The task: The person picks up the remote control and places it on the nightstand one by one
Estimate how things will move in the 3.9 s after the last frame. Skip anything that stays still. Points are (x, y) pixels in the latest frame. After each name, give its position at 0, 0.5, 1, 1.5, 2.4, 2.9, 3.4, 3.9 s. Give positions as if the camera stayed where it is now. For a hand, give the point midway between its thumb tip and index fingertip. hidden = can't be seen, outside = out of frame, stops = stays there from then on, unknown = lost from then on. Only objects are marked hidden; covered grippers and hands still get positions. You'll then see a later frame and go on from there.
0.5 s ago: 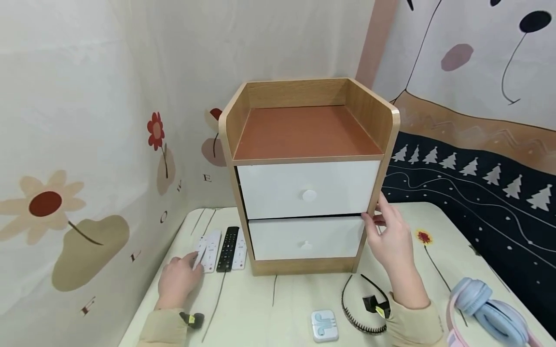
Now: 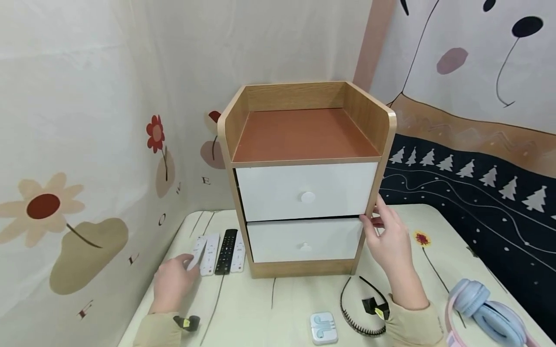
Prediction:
white remote control with red button: (197, 254) (199, 210) (192, 156) (262, 140) (317, 136) (326, 131) (336, 130) (336, 129)
left hand: (185, 261) (187, 226) (184, 182) (247, 171) (303, 150) (315, 142) (324, 136) (323, 135)

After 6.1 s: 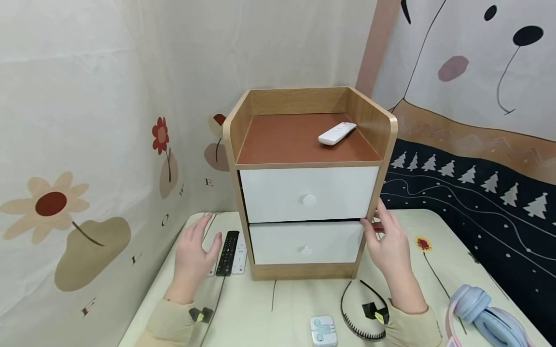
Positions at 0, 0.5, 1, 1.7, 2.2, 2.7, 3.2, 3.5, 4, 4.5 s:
slim white remote control: (216, 258) (216, 258) (216, 258) (213, 252) (213, 251) (210, 236) (207, 202) (205, 175) (224, 146) (274, 131)
left hand: (205, 225) (203, 243) (203, 257) (201, 265) (200, 264) (199, 248) (195, 218) (194, 197) (211, 175) (257, 157)

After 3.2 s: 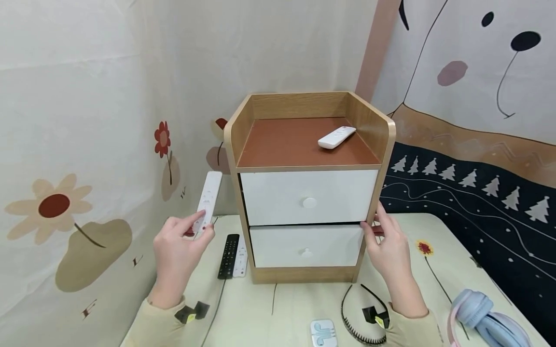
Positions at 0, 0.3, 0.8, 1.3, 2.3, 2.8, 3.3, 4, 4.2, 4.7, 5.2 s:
slim white remote control: (208, 202) (205, 176) (223, 148) (272, 134) (307, 137) (315, 137) (328, 136) stops
left hand: (197, 220) (195, 199) (212, 177) (257, 160) (294, 150) (305, 150) (321, 147) (322, 147) (319, 147) (312, 151) (288, 160)

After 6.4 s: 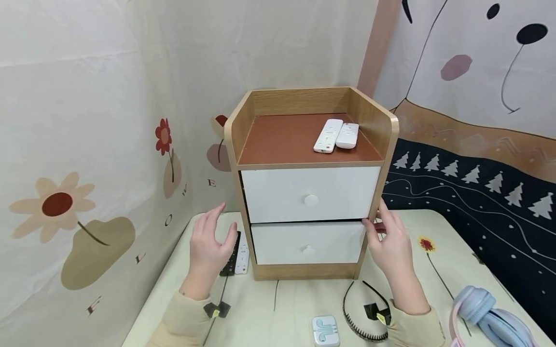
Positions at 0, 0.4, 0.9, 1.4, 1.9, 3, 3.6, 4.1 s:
black remote control: (232, 255) (232, 255) (231, 249) (231, 250) (231, 252) (221, 235) (214, 188) (203, 146)
left hand: (220, 215) (221, 234) (222, 249) (222, 260) (221, 264) (212, 247) (206, 209) (196, 176)

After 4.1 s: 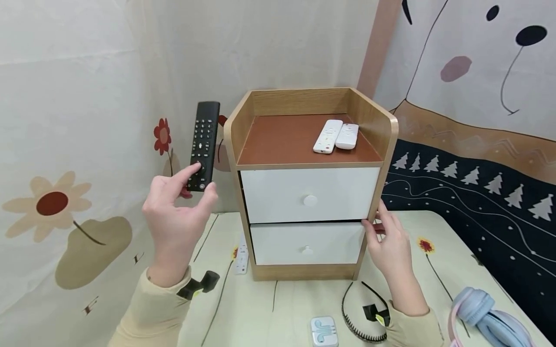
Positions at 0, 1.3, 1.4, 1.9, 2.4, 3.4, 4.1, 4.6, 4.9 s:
black remote control: (203, 146) (287, 143) (290, 143) (295, 141) (298, 144) (309, 133) stops
left hand: (196, 175) (272, 168) (275, 166) (283, 160) (289, 156) (306, 142) (306, 141) (302, 143) (295, 149)

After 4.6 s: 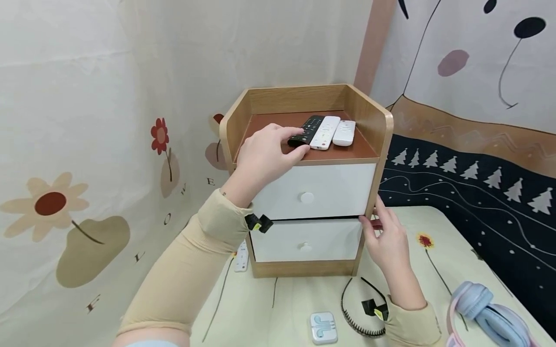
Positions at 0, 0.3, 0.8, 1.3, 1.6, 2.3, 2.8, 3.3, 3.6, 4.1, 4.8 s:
small white remote control: (242, 257) (242, 257) (242, 257) (242, 257) (242, 257) (242, 257) (242, 257) (238, 253) (237, 250) (233, 243) (214, 195)
left hand: (298, 141) (291, 146) (267, 167) (217, 187) (215, 200) (229, 233) (232, 246) (238, 256) (232, 256) (229, 251) (216, 211)

